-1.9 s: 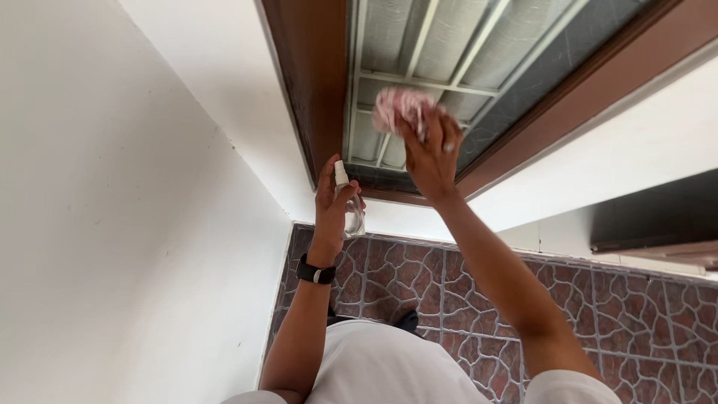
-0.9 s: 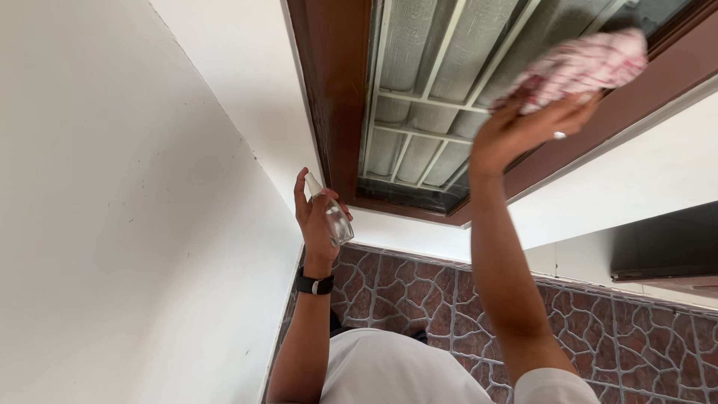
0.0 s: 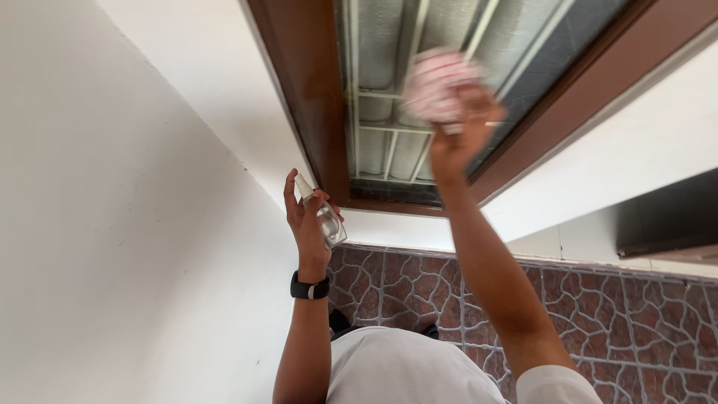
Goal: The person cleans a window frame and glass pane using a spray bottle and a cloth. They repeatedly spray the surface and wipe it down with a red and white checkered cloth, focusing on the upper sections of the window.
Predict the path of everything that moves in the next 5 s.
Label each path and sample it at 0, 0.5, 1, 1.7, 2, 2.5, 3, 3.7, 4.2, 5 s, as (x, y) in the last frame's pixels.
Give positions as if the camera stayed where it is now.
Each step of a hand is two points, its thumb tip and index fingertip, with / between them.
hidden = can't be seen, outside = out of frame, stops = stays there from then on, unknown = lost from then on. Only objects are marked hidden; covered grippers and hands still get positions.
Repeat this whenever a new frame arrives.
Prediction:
red and white checkered cloth: (440, 85) (375, 82) (346, 48) (313, 134) (363, 113) (463, 122) (553, 43) (538, 77) (462, 163) (499, 91)
small clear spray bottle: (326, 219) (330, 223) (326, 224) (305, 234) (308, 233) (344, 228) (358, 231) (358, 230) (357, 233) (345, 225)
left hand: (318, 194)/(296, 169) (323, 198)/(302, 176) (319, 200)/(299, 178) (294, 211)/(273, 193) (297, 210)/(275, 190) (342, 203)/(323, 179) (358, 206)/(343, 180) (359, 207)/(341, 182) (354, 211)/(337, 186) (340, 202)/(323, 179)
right hand: (433, 104)/(452, 92) (394, 108)/(385, 80) (366, 86)/(352, 39) (330, 152)/(302, 146) (384, 124)/(358, 113) (439, 146)/(463, 128) (529, 51)/(578, 29) (488, 108)/(544, 96) (452, 163)/(462, 151) (471, 111)/(506, 91)

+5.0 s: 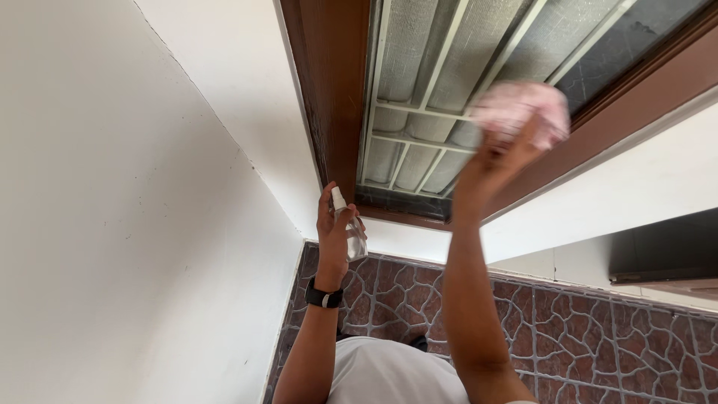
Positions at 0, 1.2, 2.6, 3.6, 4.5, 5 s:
red and white checkered cloth: (521, 112) (436, 93) (491, 68) (502, 109) (556, 106) (558, 72)
small clear spray bottle: (352, 231) (346, 229) (325, 224) (345, 230) (361, 232) (344, 232)
left hand: (350, 208)/(335, 183) (345, 204)/(329, 178) (320, 199)/(303, 178) (344, 206)/(327, 182) (362, 211)/(345, 186) (342, 210)/(325, 186)
right hand: (490, 130)/(528, 113) (422, 119)/(447, 91) (467, 81)/(491, 54) (485, 116)/(509, 103) (529, 118)/(586, 109) (514, 107)/(553, 92)

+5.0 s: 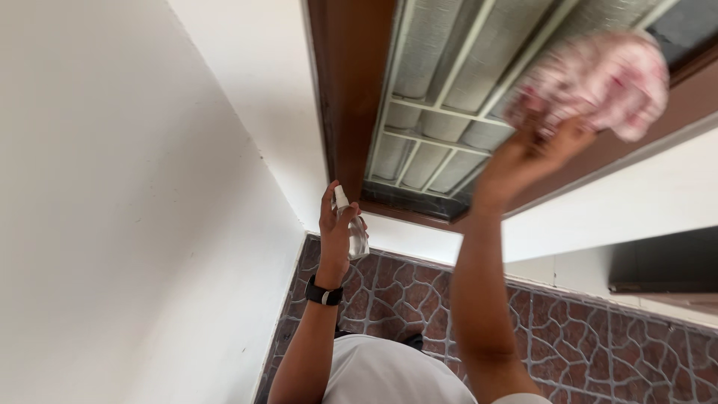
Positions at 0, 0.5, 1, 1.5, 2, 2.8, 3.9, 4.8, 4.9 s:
red and white checkered cloth: (592, 84) (514, 65) (433, 70) (503, 50) (636, 86) (468, 150) (482, 169) (521, 147) (488, 148)
small clear spray bottle: (355, 230) (342, 227) (329, 221) (330, 222) (338, 227) (352, 231) (341, 202) (346, 167) (348, 165)
left hand: (355, 208)/(339, 182) (339, 203)/(323, 179) (323, 198)/(308, 175) (326, 200)/(310, 179) (336, 204)/(320, 181) (353, 208)/(340, 184) (346, 178)/(335, 154) (361, 158)/(363, 126) (362, 156)/(365, 125)
right hand: (542, 116)/(584, 104) (470, 98)/(502, 77) (403, 88)/(434, 67) (446, 81)/(524, 67) (573, 95)/(620, 91) (450, 153)/(476, 140) (473, 170)/(504, 168) (498, 145)/(543, 144) (472, 150)/(518, 145)

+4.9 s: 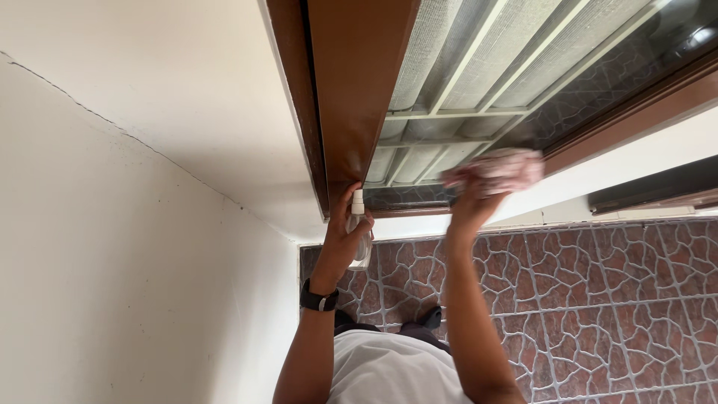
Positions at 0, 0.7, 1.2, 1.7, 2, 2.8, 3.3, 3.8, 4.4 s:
red and white checkered cloth: (496, 172) (457, 177) (503, 168) (475, 164) (559, 168) (552, 176) (497, 194) (457, 201) (478, 158)
small clear spray bottle: (359, 235) (384, 265) (390, 287) (393, 294) (397, 298) (439, 300) (427, 307) (414, 313) (385, 322)
left hand: (371, 221)/(360, 185) (400, 260)/(396, 214) (408, 283)/(402, 236) (411, 286)/(401, 240) (412, 287)/(396, 245) (445, 285)/(425, 247) (429, 288)/(399, 257) (413, 296)/(379, 266) (378, 305)/(344, 280)
right hand: (480, 176)/(527, 162) (439, 191)/(466, 171) (457, 184)/(508, 166) (430, 191)/(451, 172) (502, 172)/(548, 154) (514, 199)/(547, 186) (478, 212)/(489, 196) (449, 214)/(463, 197) (458, 179)/(482, 164)

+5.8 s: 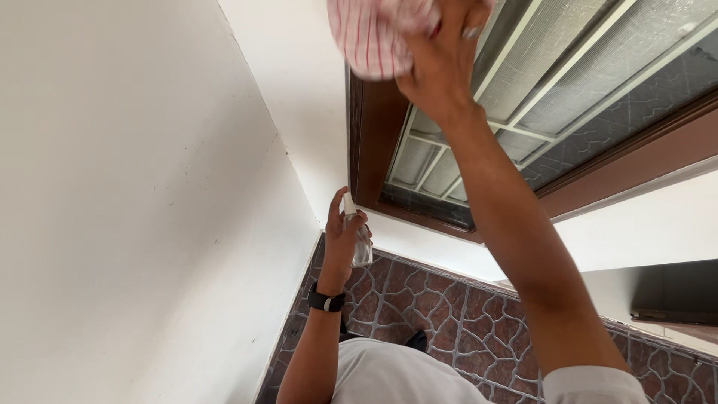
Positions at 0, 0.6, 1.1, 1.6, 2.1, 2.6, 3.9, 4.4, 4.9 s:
red and white checkered cloth: (381, 28) (550, 99) (598, 91) (571, 93) (625, 99) (679, 83) (692, 81) (711, 93) (673, 80)
small clear spray bottle: (359, 238) (365, 235) (368, 234) (377, 232) (383, 237) (393, 236) (393, 237) (390, 239) (380, 235)
left hand: (362, 219)/(347, 186) (369, 215)/(354, 183) (374, 215)/(361, 184) (385, 213)/(371, 182) (395, 218)/(381, 188) (407, 217)/(393, 185) (404, 220)/(394, 190) (400, 222)/(391, 191) (388, 217)/(377, 186)
right hand: (400, 74)/(388, 33) (510, 111)/(549, 91) (556, 96)/(608, 92) (544, 98)/(594, 82) (559, 115)/(624, 100) (598, 98)/(677, 85) (661, 93)/outside (648, 107)/outside (603, 111)/(666, 73)

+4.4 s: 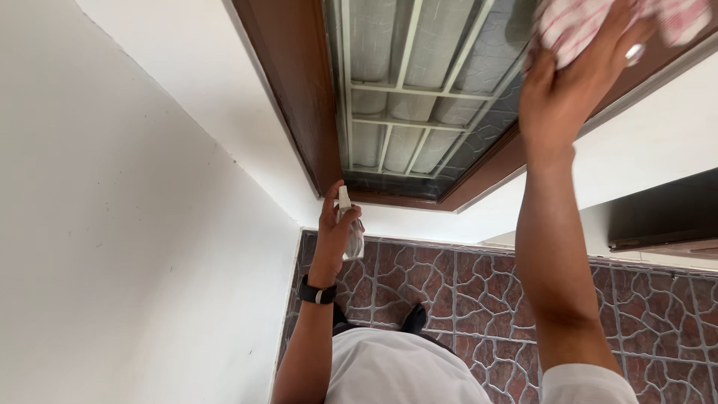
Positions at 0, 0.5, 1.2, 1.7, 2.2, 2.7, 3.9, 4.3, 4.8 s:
red and white checkered cloth: (606, 20) (569, 15) outside outside outside outside outside outside outside
small clear spray bottle: (351, 230) (340, 229) (327, 226) (324, 225) (323, 225) (334, 226) (326, 228) (332, 227) (345, 226)
left hand: (356, 212)/(343, 183) (344, 210)/(327, 181) (330, 205)/(311, 179) (325, 204)/(305, 177) (325, 204)/(306, 176) (338, 205)/(320, 179) (328, 208)/(309, 182) (336, 204)/(316, 180) (349, 204)/(330, 177)
right hand: (556, 46)/outside (517, 59)/(559, 10) (451, 34)/outside (513, 14)/outside (505, 16)/outside (481, 29)/outside outside (496, 6)/outside outside

